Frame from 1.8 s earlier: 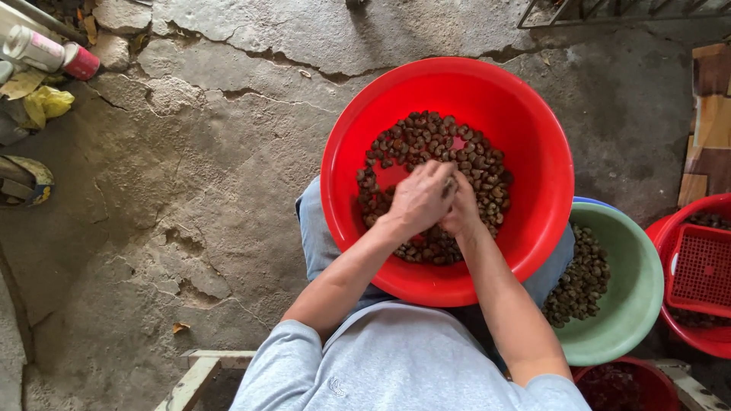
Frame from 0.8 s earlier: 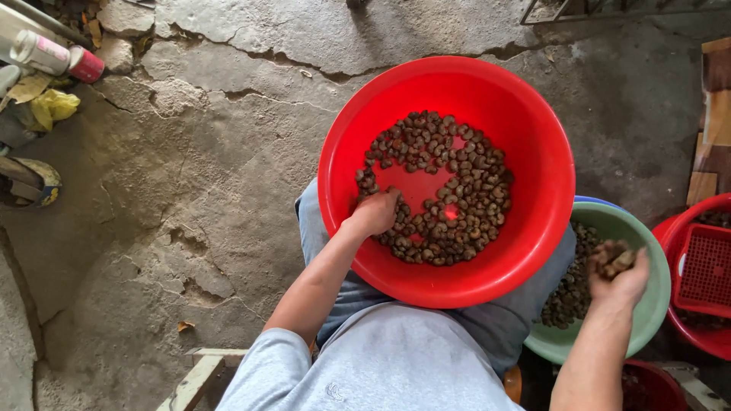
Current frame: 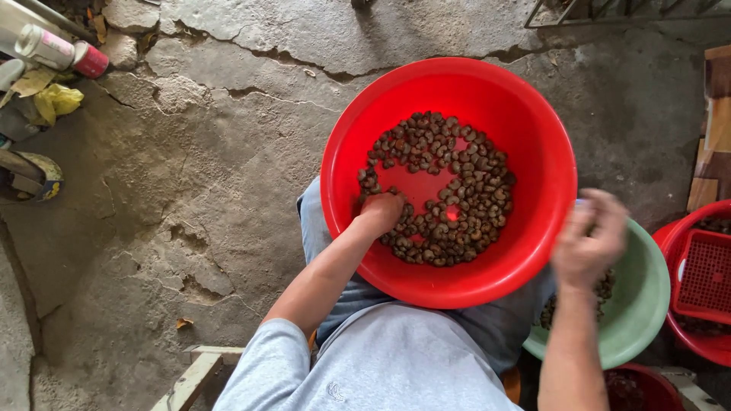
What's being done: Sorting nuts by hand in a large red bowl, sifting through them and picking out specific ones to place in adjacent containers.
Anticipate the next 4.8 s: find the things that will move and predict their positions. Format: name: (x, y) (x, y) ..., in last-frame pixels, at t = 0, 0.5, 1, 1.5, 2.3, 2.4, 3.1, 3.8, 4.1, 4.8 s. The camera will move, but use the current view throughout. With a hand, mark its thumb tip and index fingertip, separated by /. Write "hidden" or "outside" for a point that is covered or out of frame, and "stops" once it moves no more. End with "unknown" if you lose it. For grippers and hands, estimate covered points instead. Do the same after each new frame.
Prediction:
left hand: (390, 209)/(395, 203) (397, 211)/(399, 201) (395, 211)/(399, 198) (411, 190)/(414, 190) (401, 214)/(402, 210) (401, 214)/(401, 211) (403, 210)/(409, 206) (403, 161)/(407, 175) (411, 175)/(408, 182) (406, 206)/(408, 198)
right hand: (579, 205)/(583, 193) (422, 236)/(419, 222) (420, 231)/(416, 220) (415, 229)/(415, 216) (425, 201)/(430, 210) (423, 209)/(430, 205) (428, 225)/(422, 205) (466, 184)/(458, 194) (429, 204)/(440, 195) (465, 168)/(465, 180)

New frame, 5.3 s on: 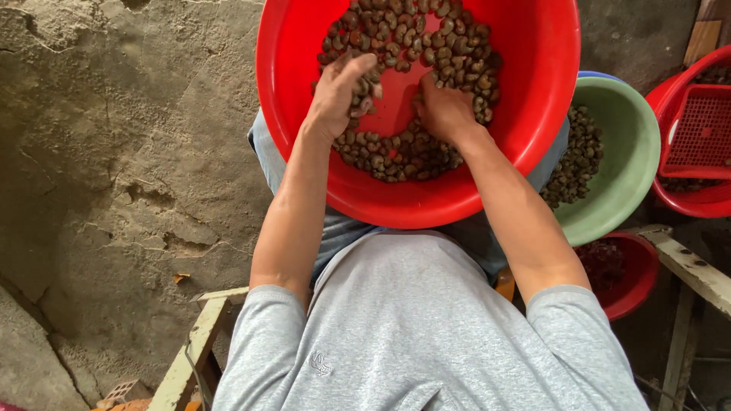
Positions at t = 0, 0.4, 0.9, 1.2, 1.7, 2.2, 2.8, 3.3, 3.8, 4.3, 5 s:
handful of brown cashew nuts: hidden (448, 72) hidden hidden hidden (398, 68) (484, 82) (626, 162) (578, 169) hidden hidden
left hand: (371, 59)/(374, 68) (349, 31)/(365, 54) (381, 92)/(376, 75) (383, 82)/(378, 84) (372, 55)/(369, 57) (413, 66)/(399, 54) (392, 58)/(383, 36) (489, 112)/(496, 74) (433, 85)/(425, 57) (400, 89)/(420, 65) (408, 66)/(409, 62)
right hand: (416, 100)/(427, 88) (464, 38)/(442, 54) (405, 63)/(410, 66) (416, 98)/(411, 62) (396, 88)/(403, 83) (412, 54)/(388, 61) (519, 45)/(490, 52) (671, 155)/(643, 141) (611, 164)/(592, 155) (612, 124)/(629, 104) (445, 79)/(459, 62)

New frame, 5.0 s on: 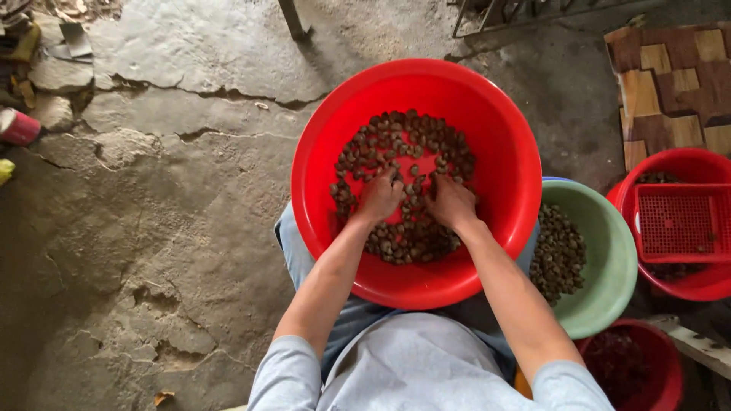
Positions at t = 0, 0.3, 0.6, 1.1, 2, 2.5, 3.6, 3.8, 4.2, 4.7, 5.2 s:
left hand: (397, 186)/(398, 183) (413, 194)/(420, 189) (409, 215)/(408, 203) (417, 214)/(407, 210) (399, 195)/(393, 186) (401, 194)/(401, 189) (395, 185)/(394, 174) (394, 173)/(389, 168) (385, 160)/(386, 164) (386, 186)/(379, 164) (389, 158)/(387, 166)
right hand: (426, 195)/(435, 184) (444, 173)/(438, 170) (435, 180)/(439, 182) (416, 205)/(423, 191) (417, 175)/(423, 172) (419, 197)/(423, 182) (412, 177)/(419, 162) (410, 182)/(414, 163) (407, 165)/(413, 167) (422, 146)/(421, 157) (410, 185)/(407, 165)

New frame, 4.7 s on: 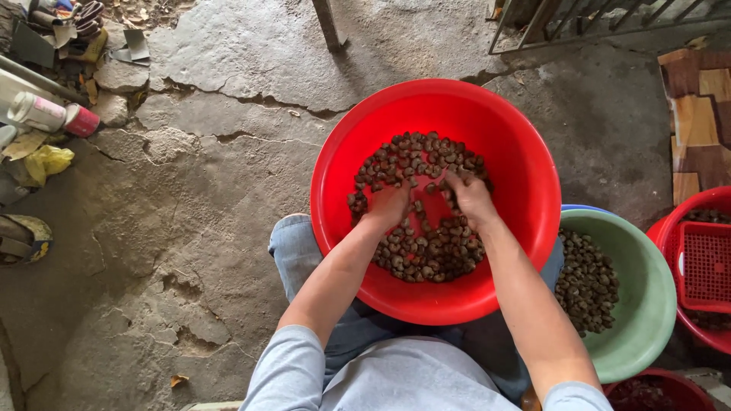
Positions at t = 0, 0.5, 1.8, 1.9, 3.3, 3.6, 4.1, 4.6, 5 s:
handful of brown cashew nuts: hidden hidden hidden hidden (553, 236) (589, 287) hidden hidden hidden
left hand: (409, 209)/(404, 186) (413, 181)/(411, 190) (415, 206)/(416, 198) (415, 207)/(416, 198) (424, 203)/(424, 198) (427, 214)/(427, 203) (423, 225)/(434, 220) (423, 247)/(425, 229) (425, 234)/(425, 224)
right hand: (448, 171)/(447, 183) (433, 210)/(432, 189) (459, 200)/(459, 189) (459, 200)/(458, 190) (568, 210)/(560, 211) (610, 271)/(601, 273) (579, 234)/(590, 224) (446, 202)/(449, 190) (434, 198)/(435, 190)

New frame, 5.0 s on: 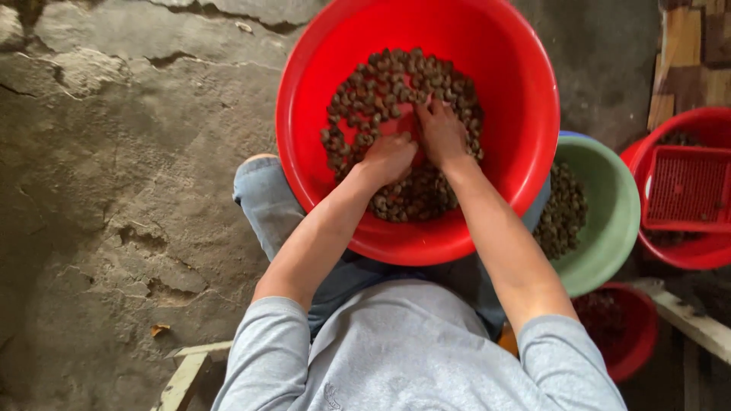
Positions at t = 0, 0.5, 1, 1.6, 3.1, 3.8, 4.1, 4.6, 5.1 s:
left hand: (406, 161)/(406, 149) (400, 153)/(403, 144) (384, 106)/(380, 100) (392, 114)/(387, 114) (395, 89)/(403, 86) (382, 110)/(374, 111) (362, 130)/(359, 121) (396, 108)/(386, 109) (361, 83)/(369, 97)
right hand: (417, 119)/(419, 109) (429, 100)/(426, 100) (429, 157)/(435, 152) (426, 164)/(436, 156) (432, 139)/(429, 146) (389, 152)/(395, 135) (390, 148)/(404, 139) (447, 109)/(432, 115) (371, 157)/(384, 145)

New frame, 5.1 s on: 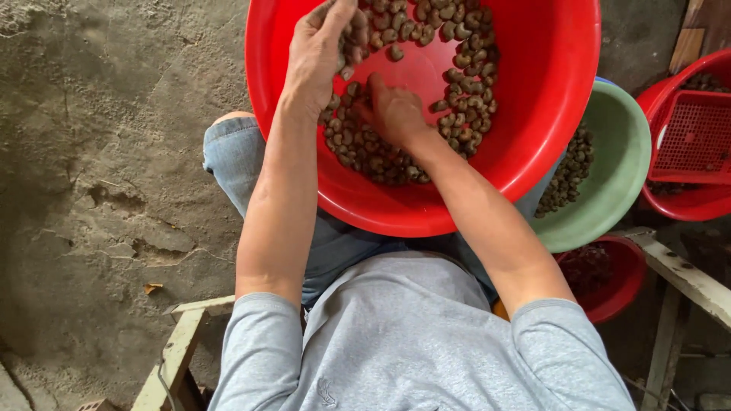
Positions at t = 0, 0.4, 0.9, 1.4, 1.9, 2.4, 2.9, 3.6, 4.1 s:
handful of brown cashew nuts: (439, 76) (428, 81) (415, 85) hidden hidden hidden hidden (430, 78) (627, 165)
left hand: (347, 2)/(358, 23) (339, 51)/(329, 42) (365, 41)/(343, 31) (344, 13)/(352, 26) (351, 11)/(358, 24) (353, 16)/(358, 27) (356, 21)/(361, 32) (400, 38)/(395, 35) (386, 77)/(387, 59)
right hand: (360, 102)/(375, 87) (384, 84)/(389, 82) (408, 42)/(402, 70) (353, 99)/(349, 85) (371, 111)/(373, 74) (383, 99)/(385, 64) (386, 80)/(389, 75) (450, 26)/(430, 48) (675, 152)/(645, 145)

